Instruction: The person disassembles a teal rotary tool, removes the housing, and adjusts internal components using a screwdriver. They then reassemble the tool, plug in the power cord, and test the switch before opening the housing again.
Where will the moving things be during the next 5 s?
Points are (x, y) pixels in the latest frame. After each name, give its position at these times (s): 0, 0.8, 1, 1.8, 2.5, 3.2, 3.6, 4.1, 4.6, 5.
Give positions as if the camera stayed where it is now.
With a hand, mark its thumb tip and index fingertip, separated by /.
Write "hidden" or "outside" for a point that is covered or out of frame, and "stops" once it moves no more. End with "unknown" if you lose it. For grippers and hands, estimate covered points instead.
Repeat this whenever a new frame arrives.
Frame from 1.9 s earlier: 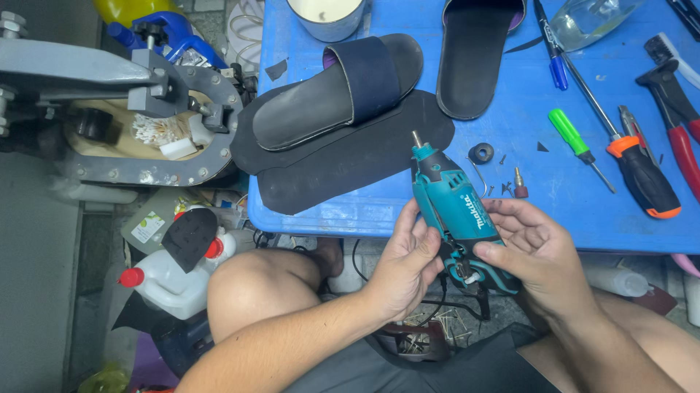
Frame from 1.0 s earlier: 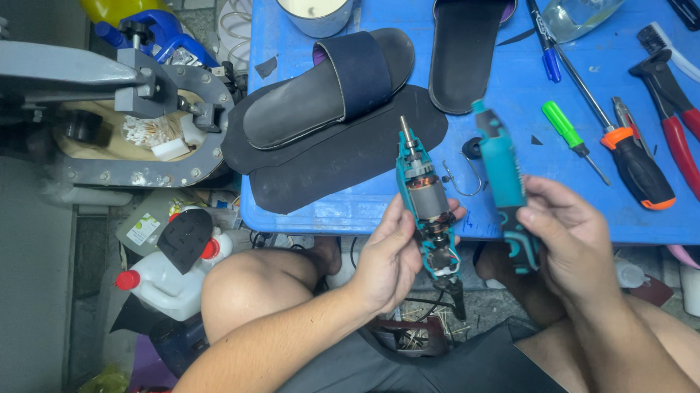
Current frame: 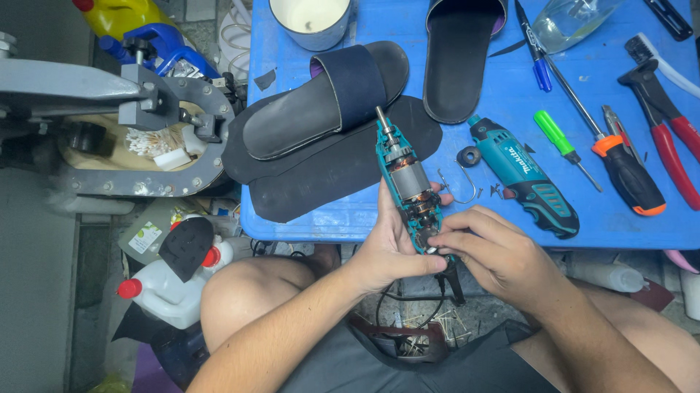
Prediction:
teal rotary tool body with motor and cord: (412, 188) (420, 194) (418, 194) (427, 199) (433, 201) (435, 203) (436, 205) (441, 205) (447, 209) (455, 209)
teal Makita housing cover: (523, 177) (523, 177) (523, 177) (537, 158) (461, 199) (458, 201) (460, 201) (465, 203) (468, 207) (476, 209)
left hand: (439, 265)/(397, 162) (433, 274)/(407, 167) (431, 272)/(412, 167) (406, 216)/(410, 166) (440, 231)/(415, 170) (441, 230)/(413, 169) (441, 228)/(411, 170) (445, 235)/(420, 168) (447, 236)/(428, 171) (454, 243)/(440, 174)
right hand: (450, 252)/(438, 239) (449, 254)/(445, 242) (463, 247)/(459, 231) (524, 191)/(561, 152) (462, 237)/(476, 181) (461, 230)/(469, 178) (460, 228)/(477, 176) (468, 230)/(481, 184) (483, 231)/(485, 194) (483, 234)/(492, 201)

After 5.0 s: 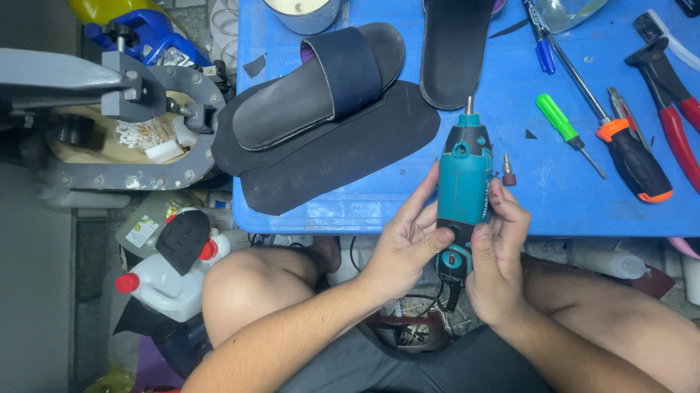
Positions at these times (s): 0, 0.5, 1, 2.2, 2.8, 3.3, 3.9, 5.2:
teal rotary tool body with motor and cord: (454, 199) (460, 202) (471, 219) (491, 259) (490, 223) (486, 228) (497, 225) (502, 196)
teal Makita housing cover: (475, 199) (473, 198) (484, 216) (525, 257) (521, 221) (517, 218) (571, 239) (571, 239)
left hand: (452, 234)/(438, 164) (472, 272)/(437, 172) (478, 285)/(443, 191) (470, 222)/(480, 198) (481, 199)/(490, 166) (480, 207)/(488, 174) (476, 188)/(492, 159) (492, 259)/(478, 183)
right hand: (482, 225)/(491, 191) (469, 222)/(463, 174) (481, 233)/(474, 186) (487, 262)/(490, 226) (500, 212)/(496, 185) (495, 222)/(506, 190) (571, 202)/(495, 201) (600, 210)/(533, 199)

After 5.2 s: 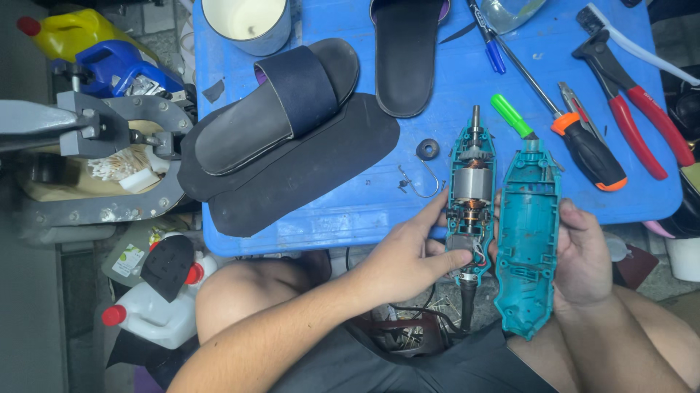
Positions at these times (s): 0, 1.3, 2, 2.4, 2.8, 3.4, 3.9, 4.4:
teal rotary tool body with motor and cord: (470, 196) (452, 194) (400, 160) (383, 161) (381, 163) (381, 164) (391, 170) (401, 185)
teal Makita housing cover: (527, 238) (528, 230) (521, 138) (538, 90) (483, 115) stops
small black brush cap: hidden (491, 218) (482, 133) (470, 153) (458, 173) stops
left hand: (466, 260)/(448, 185) (441, 249)/(435, 187) (395, 215)/(395, 161) (383, 215)/(384, 163) (383, 217)/(382, 166) (383, 220)/(381, 168) (388, 227)/(391, 173) (396, 244)/(409, 190)
right hand: (567, 201)/(504, 196) (554, 174)/(490, 187) (544, 94)/(484, 101) (526, 70)/(532, 68) (500, 164)/(491, 142) (470, 219)/(457, 200) (460, 207)/(455, 193) (435, 205)/(433, 192)

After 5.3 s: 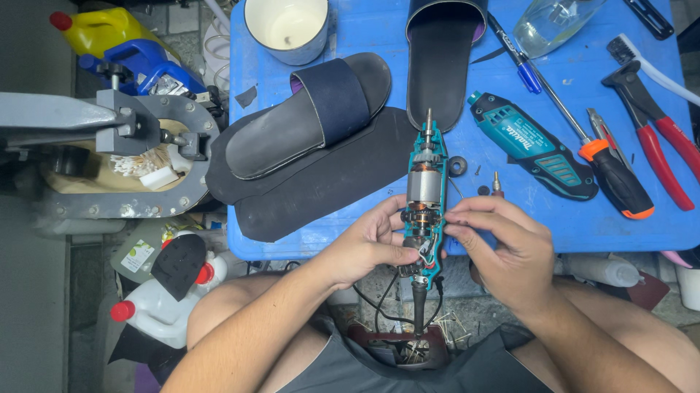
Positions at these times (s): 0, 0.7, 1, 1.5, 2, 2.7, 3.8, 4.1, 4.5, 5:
small black brush cap: (483, 190) (483, 190) (483, 190) (483, 190) (481, 193) (451, 239) stops
left hand: (417, 256)/(430, 204) (424, 230)/(431, 211) (425, 228)/(433, 215) (418, 220)/(426, 216) (420, 224)/(428, 218) (433, 237)/(435, 220) (434, 239)/(424, 208) (435, 241)/(418, 213) stops
right hand: (452, 230)/(454, 215) (450, 247)/(438, 231) (481, 224)/(471, 211) (508, 204)/(507, 187) (485, 198)/(481, 184) (456, 251)/(458, 232) (461, 248)/(454, 231) (458, 249)/(458, 232) stops

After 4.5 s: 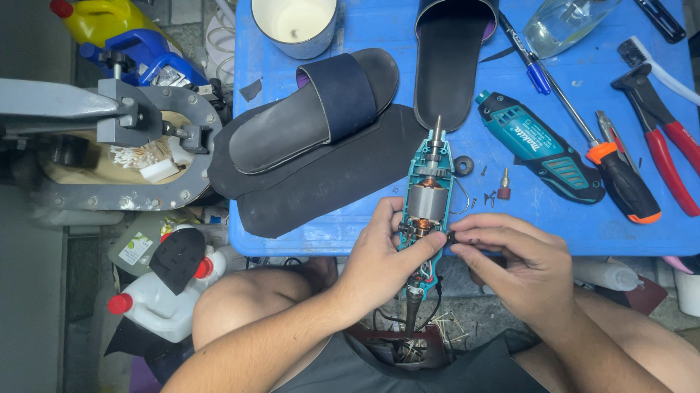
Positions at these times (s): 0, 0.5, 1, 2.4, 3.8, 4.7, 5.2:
teal rotary tool body with motor and cord: (427, 212) (427, 212) (433, 212) (436, 213) (440, 236) (516, 257) (506, 274)
left hand: (439, 238)/(420, 210) (441, 237)/(421, 207) (439, 235)/(423, 211) (436, 238)/(421, 211) (439, 268)/(430, 228) (433, 203)/(425, 192) (458, 234)/(455, 221)
right hand: (461, 251)/(461, 235) (463, 251)/(462, 235) (464, 248)/(463, 233) (467, 241)/(461, 226) (473, 231)/(447, 203) (530, 238)/(489, 217) (518, 261)/(480, 236)

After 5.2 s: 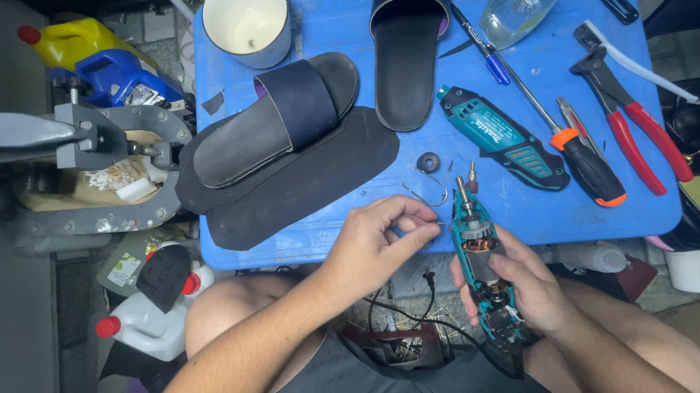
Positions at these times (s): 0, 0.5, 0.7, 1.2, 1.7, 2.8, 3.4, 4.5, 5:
teal rotary tool body with motor and cord: (485, 267) (478, 273) (477, 273) (486, 265) (485, 267) (481, 273) (476, 274) (460, 273) (459, 274)
left hand: (431, 232)/(428, 219) (441, 242)/(438, 227) (440, 242)/(438, 228) (360, 197)/(361, 185) (354, 202)/(358, 189) (370, 204)/(365, 192) (401, 236)/(400, 225) (431, 247)/(428, 236) (431, 248)/(426, 234)
right hand: (495, 254)/(458, 231) (480, 270)/(454, 238) (477, 271)/(453, 239) (490, 260)/(467, 233) (488, 264)/(464, 236) (484, 266)/(459, 233) (473, 274)/(457, 247) (449, 285)/(451, 239) (448, 285)/(451, 237)

